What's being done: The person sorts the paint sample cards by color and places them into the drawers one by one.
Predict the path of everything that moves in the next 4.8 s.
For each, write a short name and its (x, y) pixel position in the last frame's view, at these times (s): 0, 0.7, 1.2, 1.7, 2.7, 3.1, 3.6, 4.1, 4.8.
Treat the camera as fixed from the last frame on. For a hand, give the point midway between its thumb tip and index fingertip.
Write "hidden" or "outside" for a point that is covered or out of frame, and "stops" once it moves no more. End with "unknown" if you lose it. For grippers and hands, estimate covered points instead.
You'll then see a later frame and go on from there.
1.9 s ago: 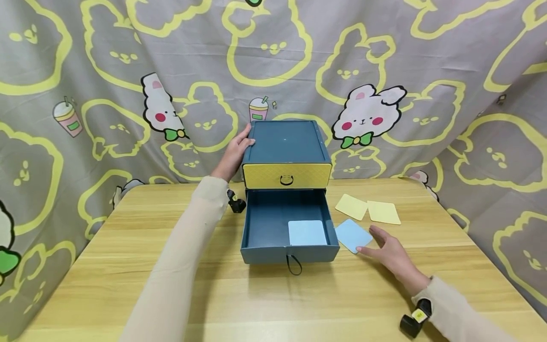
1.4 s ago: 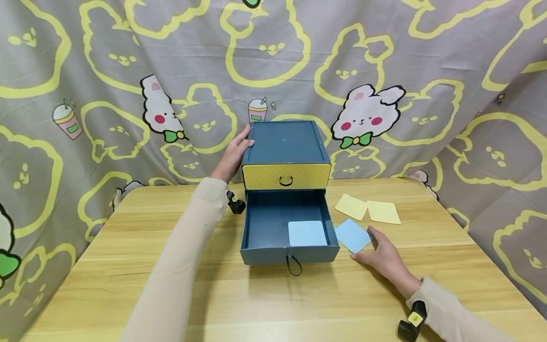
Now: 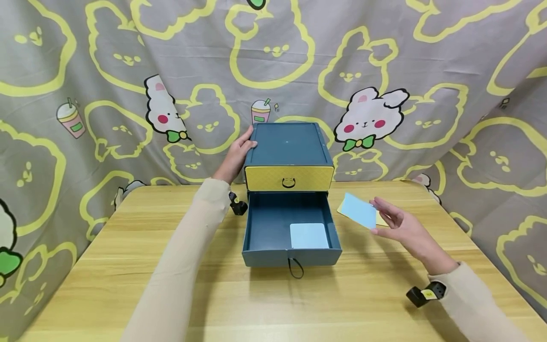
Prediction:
light blue paint sample card: (359, 211) (326, 211) (296, 214) (308, 231) (308, 231) (308, 228) (306, 210) hidden hidden
dark blue drawer: (291, 237) (291, 237) (291, 237) (291, 237) (291, 237) (292, 233) (289, 221) (287, 204) (287, 201)
right hand: (377, 214) (343, 210) (312, 211) (313, 210) (298, 277) (296, 271) (294, 244) (290, 216) (289, 222)

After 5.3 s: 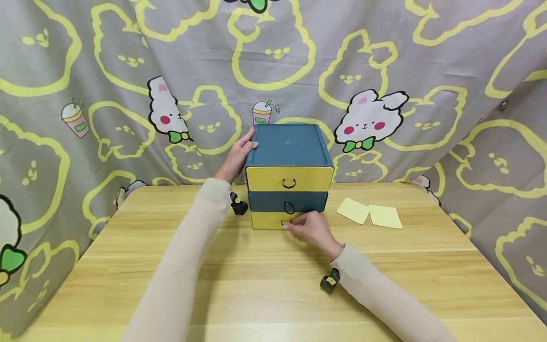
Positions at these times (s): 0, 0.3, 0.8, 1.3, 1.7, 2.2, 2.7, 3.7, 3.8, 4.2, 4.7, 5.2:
yellow drawer: (286, 220) (286, 220) (287, 220) (287, 221) (287, 228) (288, 240) (290, 247) stops
right hand: (287, 228) (288, 233) (289, 234) (289, 230) (290, 242) (292, 265) (293, 281) (340, 288) (353, 279) (388, 234) (395, 212) (398, 213)

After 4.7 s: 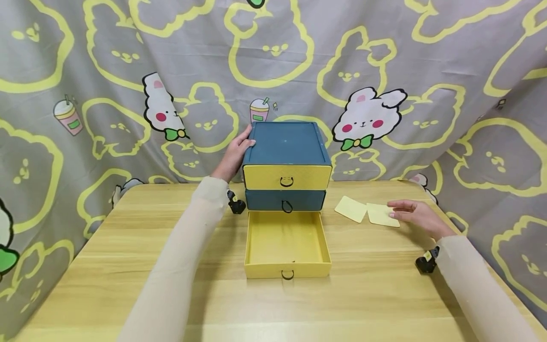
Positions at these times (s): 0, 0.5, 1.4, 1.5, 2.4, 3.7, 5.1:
yellow paint sample card: (383, 215) (383, 215) (382, 215) (382, 215) (385, 211) (351, 213) (301, 250)
right hand: (393, 210) (396, 212) (395, 217) (396, 217) (405, 209) (371, 210) (318, 228)

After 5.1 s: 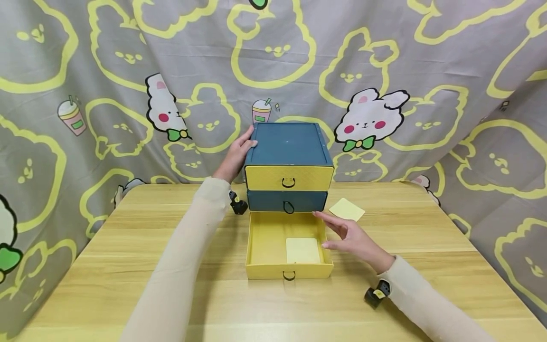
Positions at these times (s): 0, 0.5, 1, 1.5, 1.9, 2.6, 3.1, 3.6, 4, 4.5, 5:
yellow paint sample card: (347, 211) (347, 211) (347, 211) (347, 211) (346, 210) (349, 208) (356, 194) (352, 210) (320, 227) (302, 236) (305, 246)
right hand: (320, 229) (346, 212) (362, 206) (359, 216) (359, 216) (362, 213) (374, 199) (372, 213) (339, 224) (317, 230) (315, 233)

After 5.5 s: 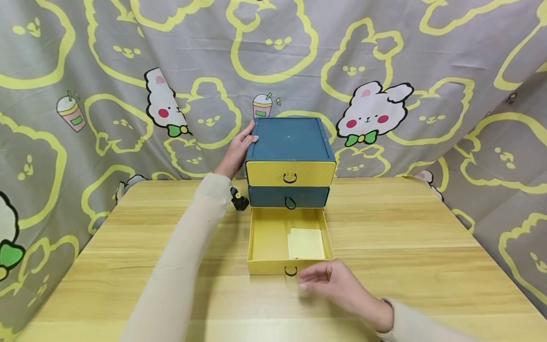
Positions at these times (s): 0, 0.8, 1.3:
yellow drawer: (291, 243) (289, 237) (288, 227)
yellow paint sample card: (307, 242) (304, 233) (301, 217)
right hand: (300, 283) (294, 266) (290, 244)

